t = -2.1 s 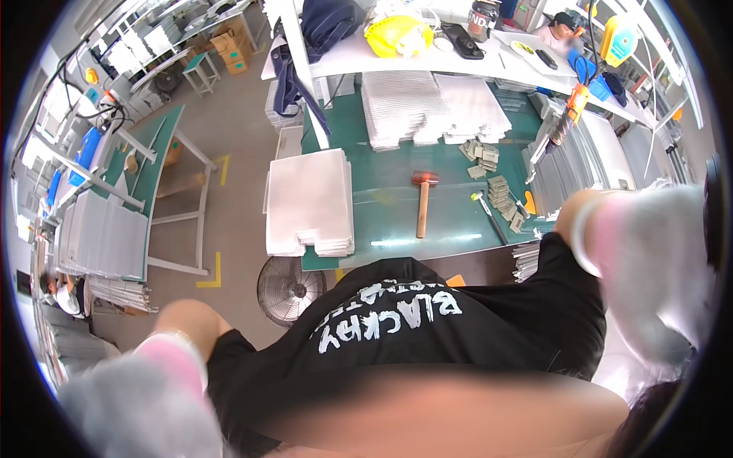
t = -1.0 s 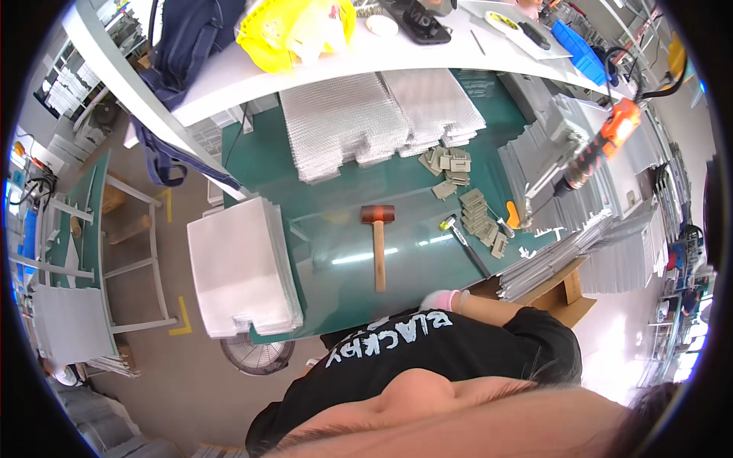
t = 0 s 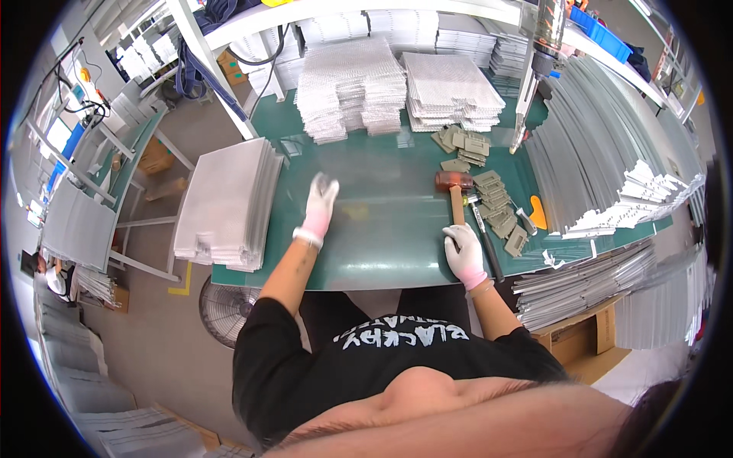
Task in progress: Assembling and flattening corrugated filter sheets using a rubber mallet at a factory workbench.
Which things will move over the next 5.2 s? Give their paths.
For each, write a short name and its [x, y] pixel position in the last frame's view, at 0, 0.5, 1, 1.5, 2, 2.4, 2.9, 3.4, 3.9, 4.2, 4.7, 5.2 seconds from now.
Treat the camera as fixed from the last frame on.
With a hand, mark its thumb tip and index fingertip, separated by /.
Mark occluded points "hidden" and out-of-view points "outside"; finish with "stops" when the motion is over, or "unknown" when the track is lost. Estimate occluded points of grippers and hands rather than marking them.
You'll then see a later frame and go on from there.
red rubber mallet with wooden handle: [457, 206] [455, 202] [452, 198] [468, 203] [443, 196] stops
notched corrugated filter sheet: [349, 69] [349, 69] [349, 69] [349, 69] [342, 61] [319, 53] [329, 53] [346, 43] [374, 67] [391, 121] [400, 172] [361, 218]
left hand: [332, 185]/[321, 174] [294, 118]/[282, 116] [297, 108]/[289, 103] [327, 116]/[314, 109] [299, 77]/[297, 80] [300, 80]/[298, 73] [284, 70]/[282, 67] [274, 74]/[295, 77] [295, 68]/[320, 66] [295, 62]/[317, 63] [263, 88]/[277, 81] [320, 249]/[295, 229]

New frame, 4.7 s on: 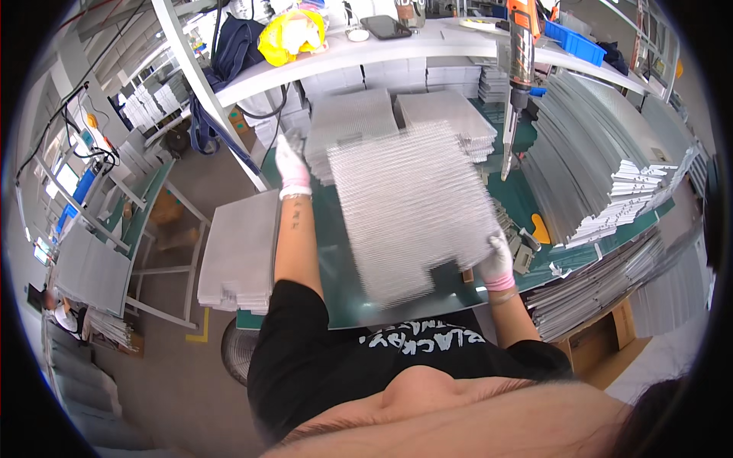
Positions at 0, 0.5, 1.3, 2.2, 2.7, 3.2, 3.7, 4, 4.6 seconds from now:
red rubber mallet with wooden handle: [467, 274] [467, 274] [471, 239] [449, 234] [452, 212] [438, 263] [426, 290] [432, 286] [451, 291]
notched corrugated filter sheet: [413, 210] [385, 255] [381, 258] [370, 238] [369, 240] [363, 248] [358, 256] [360, 254] [375, 243]
left hand: [279, 136]/[291, 129] [342, 287]/[316, 269] [339, 221]/[321, 212] [397, 246]/[401, 225] [397, 243]/[398, 228] [396, 246]/[398, 233] [388, 265]/[393, 245] [393, 258]/[397, 238] [337, 249]/[313, 239]
right hand: [491, 241]/[482, 216] [427, 291]/[437, 268] [493, 253]/[480, 235] [474, 248]/[460, 231] [475, 242]/[466, 218] [464, 274]/[453, 253] [458, 308]/[446, 288] [464, 301]/[451, 280] [482, 302]/[466, 286]

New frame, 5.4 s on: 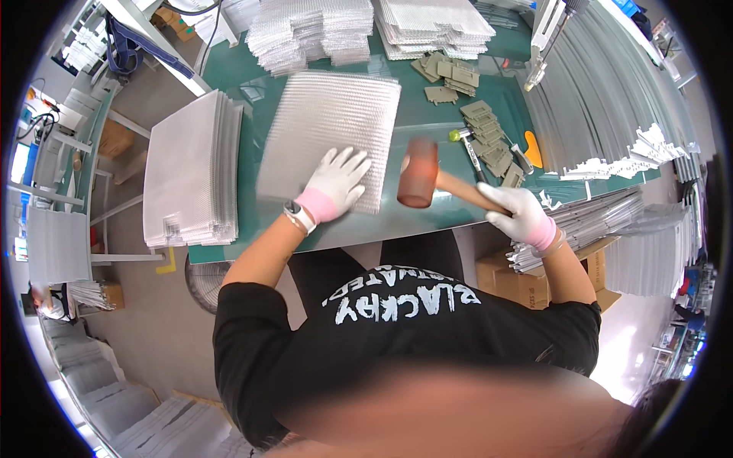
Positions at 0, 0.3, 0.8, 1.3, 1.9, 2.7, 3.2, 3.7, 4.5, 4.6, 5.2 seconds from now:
red rubber mallet with wooden handle: [458, 188] [424, 200] [437, 176] [455, 207] [496, 148] [453, 136] [437, 173] [452, 133] [437, 196] [427, 202] [418, 214]
notched corrugated filter sheet: [330, 140] [335, 133] [338, 133] [338, 131] [335, 161] [330, 161] [330, 157] [328, 147] [333, 137] stops
left hand: [363, 189]/[370, 163] [367, 179]/[374, 154] [366, 178]/[374, 152] [360, 209]/[390, 181] [392, 146]/[398, 127] [388, 149]/[399, 129] [386, 146]/[396, 127] [381, 142]/[374, 133] [373, 152]/[371, 125] [373, 151]/[371, 124] [375, 142]/[371, 117]
right hand: [488, 219]/[477, 189] [465, 218]/[449, 193] [453, 205]/[441, 180] [474, 241]/[471, 210] [493, 182]/[495, 154] [483, 168]/[475, 141] [468, 189]/[455, 162] [478, 175]/[472, 140] [457, 224]/[446, 198] [459, 224]/[447, 200] [449, 228]/[438, 200]

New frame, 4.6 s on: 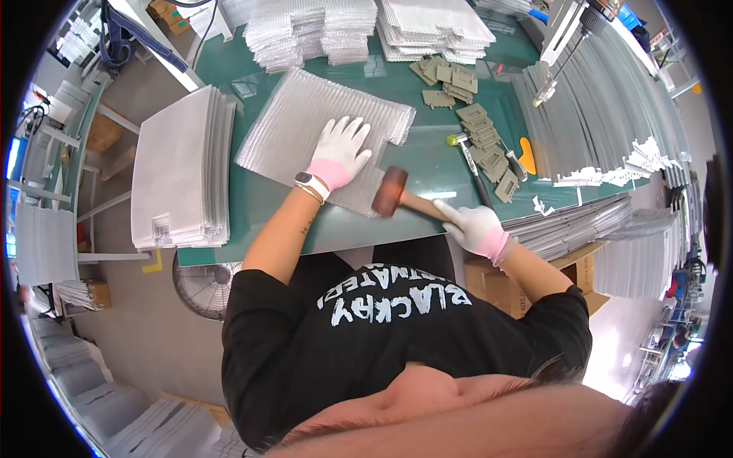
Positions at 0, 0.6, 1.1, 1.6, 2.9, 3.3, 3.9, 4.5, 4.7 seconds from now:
red rubber mallet with wooden handle: [420, 205] [413, 217] [442, 168] [475, 153] [426, 172] [438, 162] [404, 222] [418, 211] [458, 191]
notched corrugated filter sheet: [324, 139] [323, 136] [321, 153] [324, 145] [324, 145] [336, 139] stops
left hand: [366, 153]/[365, 125] [368, 143]/[364, 118] [359, 144]/[341, 117] [404, 152]/[405, 125] [377, 146]/[387, 129] [386, 129]/[381, 119] [388, 131]/[381, 122] [388, 128]/[382, 118] [369, 173]/[387, 139]
right hand: [453, 227]/[441, 202] [443, 231]/[432, 203] [466, 199]/[459, 169] [488, 185]/[494, 157] [437, 213]/[438, 180] [456, 199]/[453, 171] [436, 250]/[425, 223] [434, 248]/[439, 217] [460, 234]/[473, 202]

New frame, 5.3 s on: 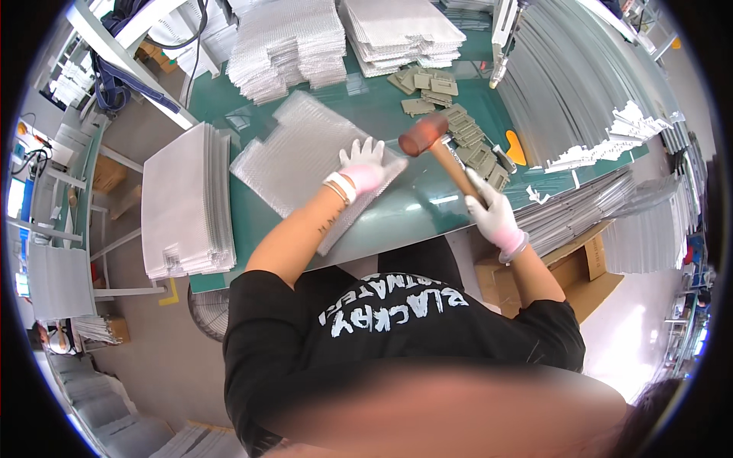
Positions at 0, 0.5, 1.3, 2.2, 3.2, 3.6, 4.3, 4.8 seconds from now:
red rubber mallet with wooden handle: [448, 163] [446, 166] [417, 194] [391, 241] [452, 180] stops
notched corrugated filter sheet: [317, 166] [318, 164] [313, 165] [327, 152] [337, 246] [344, 262] [348, 239] [354, 234]
left hand: [396, 167]/[380, 144] [375, 169]/[380, 150] [364, 166]/[371, 146] [379, 152]/[381, 128] [319, 299]/[311, 276] [320, 300]/[320, 284] [266, 266]/[296, 250] [331, 297]/[299, 257]
right hand: [469, 198]/[470, 169] [454, 208]/[458, 175] [436, 240]/[437, 205] [419, 268]/[411, 241] [409, 248]/[401, 238] [415, 257]/[398, 249] [390, 160]/[374, 158] [419, 257]/[415, 248]

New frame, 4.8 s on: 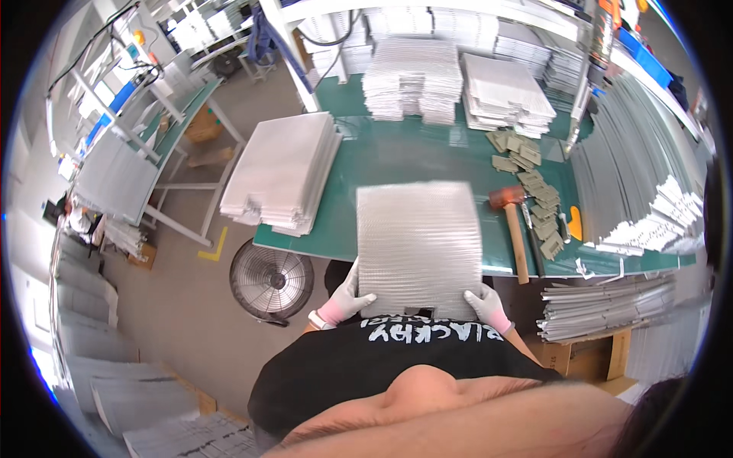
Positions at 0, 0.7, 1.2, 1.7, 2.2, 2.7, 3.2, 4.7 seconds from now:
notched corrugated filter sheet: [418, 248] [357, 163] [259, 182] stops
notched corrugated filter sheet: [413, 63] [413, 63] [413, 63] [413, 63] [410, 54] [403, 47] [408, 35] [408, 52]
left hand: [376, 297]/[361, 254] [312, 243]/[304, 221] [224, 215]/[216, 205] [218, 217]/[191, 204] [252, 251]/[218, 241] [322, 271]/[290, 252] [328, 275]/[299, 252] [342, 275]/[317, 252]
right hand: [464, 293]/[463, 286] [430, 233]/[421, 219] [289, 204]/[280, 207] [449, 72]/[466, 72] [444, 55]/[452, 59] [449, 32]/[447, 37] [451, 43]/[448, 42] [453, 44]/[449, 48]

